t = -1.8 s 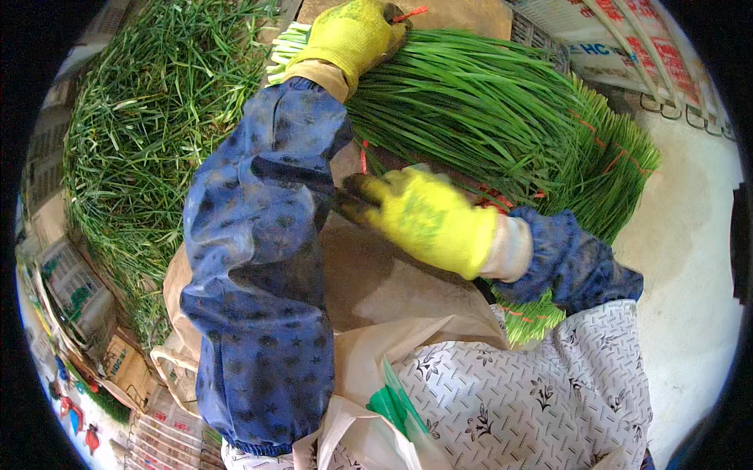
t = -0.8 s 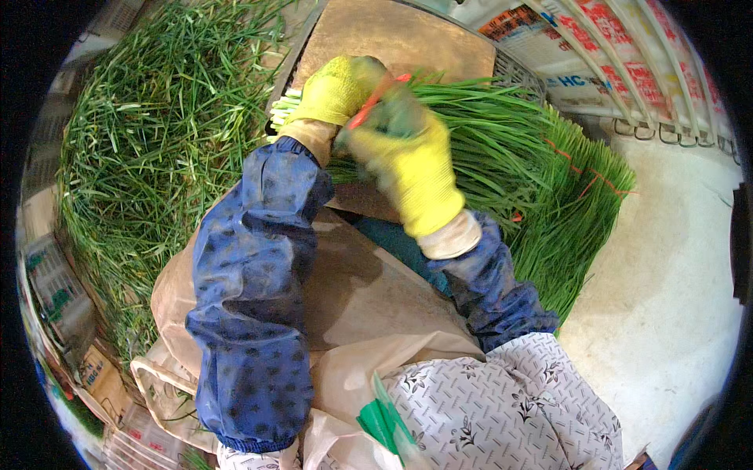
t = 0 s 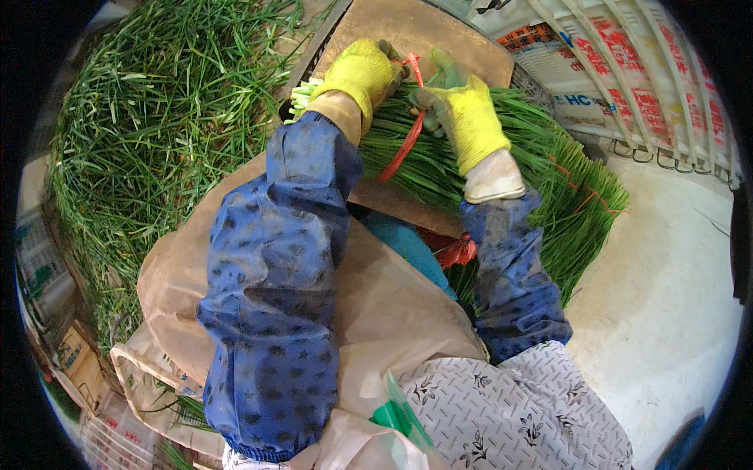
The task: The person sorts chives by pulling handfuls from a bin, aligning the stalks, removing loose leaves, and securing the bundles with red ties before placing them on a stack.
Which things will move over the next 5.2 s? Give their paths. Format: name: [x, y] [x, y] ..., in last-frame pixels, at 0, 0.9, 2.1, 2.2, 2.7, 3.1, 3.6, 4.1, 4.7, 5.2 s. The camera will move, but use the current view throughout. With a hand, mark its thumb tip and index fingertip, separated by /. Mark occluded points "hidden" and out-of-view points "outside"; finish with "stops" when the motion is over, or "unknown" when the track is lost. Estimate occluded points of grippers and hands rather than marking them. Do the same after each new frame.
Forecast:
large bundle of green chives: [424, 143] [420, 150] [447, 140] [435, 141] [428, 121] [448, 142] [568, 75] [514, 46] [514, 33] [437, 104]
red plastic tie: [409, 139] [411, 139] [402, 143] [401, 145] [408, 112] [388, 148] [414, 74] [420, 101] [439, 105] [429, 121]
left hand: [407, 72]/[389, 63] [400, 71]/[394, 64] [404, 112]/[397, 101] [407, 106]/[399, 94] [394, 165]/[401, 86] [390, 160]/[404, 66] [481, 133]/outside [462, 121]/[407, 35] [463, 145]/[403, 49] [371, 67]/outside
right hand: [415, 94]/[424, 63] [420, 86]/[414, 74] [425, 158]/[479, 98] [435, 149]/[471, 88] [419, 135]/[406, 134] [398, 201]/[391, 206] [472, 132]/[466, 107] [489, 54]/[469, 46] [511, 72]/[487, 61] [437, 176]/[414, 175]

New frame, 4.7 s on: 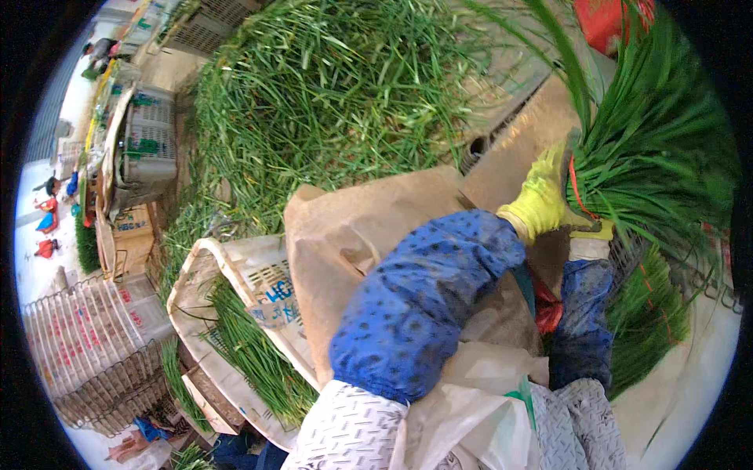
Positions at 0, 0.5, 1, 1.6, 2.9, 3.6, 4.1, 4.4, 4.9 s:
large bundle of green chives: [641, 147] [578, 187] [597, 184] [597, 191] [632, 200] [614, 218] [572, 191] [578, 203] [580, 208]
red plastic tie: [575, 188] [575, 199] [575, 206] [600, 214] [635, 200] [585, 206] [562, 209] [556, 204] [552, 202]
left hand: [586, 224]/[568, 135] [555, 143]/[549, 78] [520, 203]/[548, 131] [507, 183]/[515, 170] [526, 198]/[555, 143] [532, 196]/[554, 156] [549, 217]/[547, 219] [505, 217]/[496, 187] [509, 148]/[516, 138]
right hand: [632, 179]/[618, 164] [559, 242]/[543, 235] [552, 261]/[542, 259] [608, 212]/[588, 192] [606, 189]/[593, 202] [532, 246]/[524, 247] [546, 169]/[552, 151] [545, 215]/[567, 162] [533, 213]/[557, 171]

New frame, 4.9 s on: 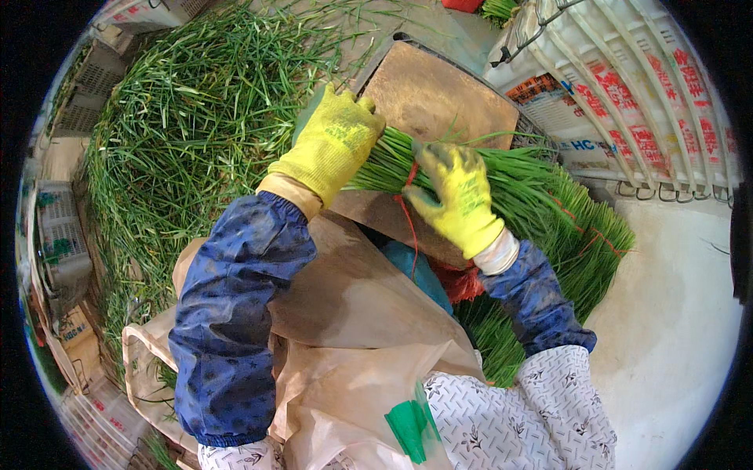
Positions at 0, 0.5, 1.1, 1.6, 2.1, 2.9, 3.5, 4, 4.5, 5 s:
large bundle of green chives: [453, 174] [471, 192] [475, 202] [562, 251] [577, 238] [574, 247] [579, 251] hidden hidden hidden
red plastic tie: [409, 182] [412, 204] [409, 191] [590, 257] [592, 218] [593, 216] [594, 214] hidden hidden hidden
red plastic tie: hidden hidden hidden hidden [519, 267] [519, 267] [504, 269] [568, 174] [472, 175] [454, 177]
left hand: [363, 138]/[370, 125] [367, 204]/[401, 118] [341, 205]/[359, 145] [415, 187]/[478, 107] [94, 262]/[82, 255] [108, 355]/[107, 350] [122, 355]/[113, 345] [138, 339]/[127, 329] [173, 382]/[161, 372] [206, 405]/[190, 404]
right hand: [408, 195]/[420, 144] [385, 221]/[405, 144] [423, 233]/[430, 155] [560, 286]/[594, 231] [571, 232]/[599, 233] [580, 221]/[583, 207] [521, 277]/[515, 275] [602, 189]/[593, 175] [494, 180]/[482, 130] [387, 204]/[362, 175]

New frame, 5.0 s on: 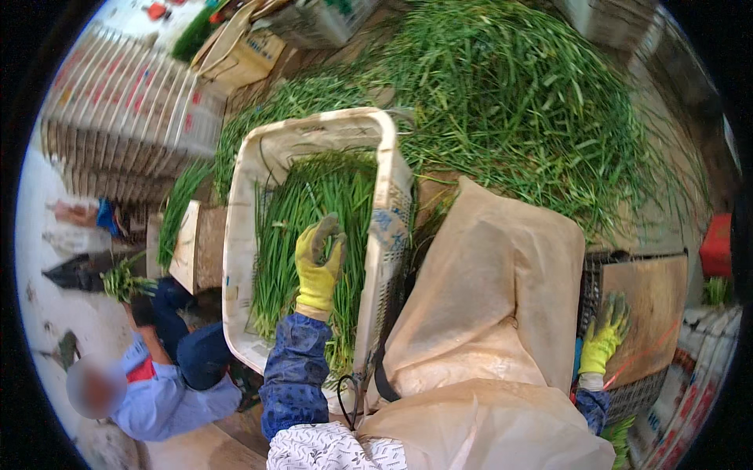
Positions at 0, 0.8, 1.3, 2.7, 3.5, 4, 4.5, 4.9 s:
handful of green chives: hidden [355, 274] [344, 265] [582, 118] [638, 64] [624, 89] [611, 167] [581, 221]
left hand: [342, 240]/[333, 221] [391, 326]/[342, 295] [354, 322]/[322, 288] [475, 239]/[489, 158] [467, 146]/[447, 82] [502, 237]/[514, 221] [558, 276]/[577, 247] [569, 210]/[598, 229]
right hand: [595, 320]/[613, 293] [630, 305]/[644, 279] [613, 252]/[620, 218] [661, 103]/[589, 72] [650, 33]/[646, 18] [636, 64]/[632, 52] [579, 174]/[580, 170] [605, 242]/[599, 208]

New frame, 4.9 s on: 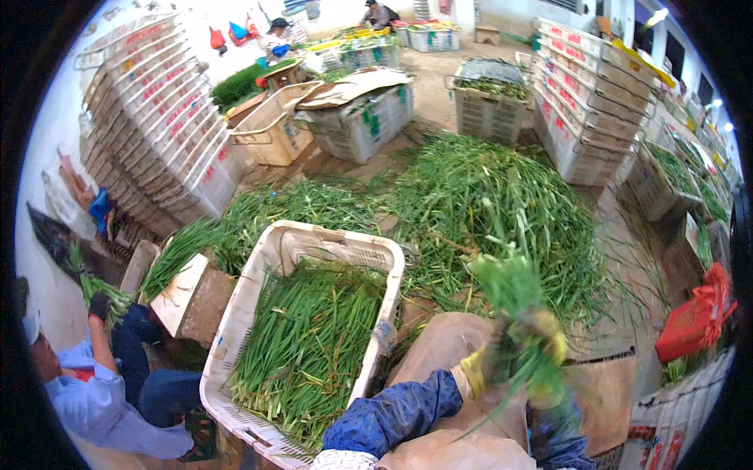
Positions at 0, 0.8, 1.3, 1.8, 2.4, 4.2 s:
handful of green chives: [518, 323] [460, 347] [436, 372] [440, 376] [443, 383] [430, 360]
left hand: [508, 316]/[533, 329] [426, 408]/[426, 403] [407, 428]/[401, 418] [408, 431]/[406, 425] [418, 430]/[412, 419] [395, 419]/[406, 409]
right hand: [535, 335]/[531, 313] [542, 287]/[517, 281] [532, 263]/[525, 265] [477, 295]/[478, 293] [438, 332]/[422, 329] [541, 302]/[542, 287]

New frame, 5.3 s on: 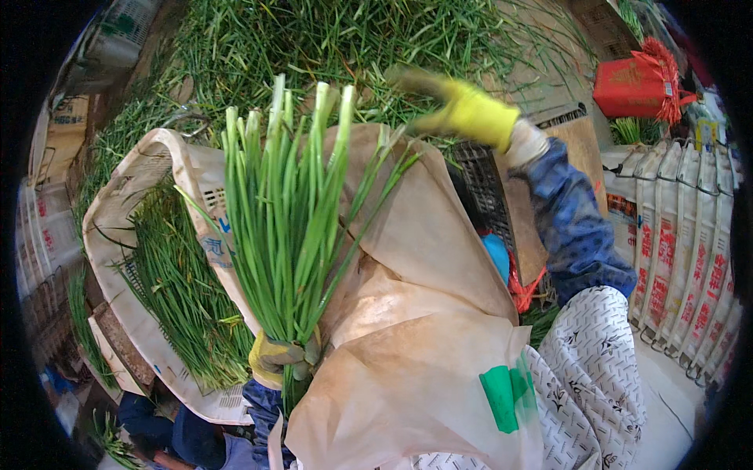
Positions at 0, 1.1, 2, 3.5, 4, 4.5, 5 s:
handful of green chives: [288, 229] [301, 228] [313, 235] [312, 236] [319, 239] [325, 236] [337, 228]
left hand: [300, 338]/[303, 325] [325, 352]/[319, 318] [339, 354]/[334, 312] [339, 359]/[323, 314] [342, 358]/[326, 311] [348, 360]/[330, 303] [355, 363]/[336, 313]
right hand: [418, 112]/[404, 70] [455, 62]/[450, 50] [427, 116]/[418, 96] [461, 98]/[456, 87] [357, 106]/[350, 120] [350, 94]/[348, 97] outside

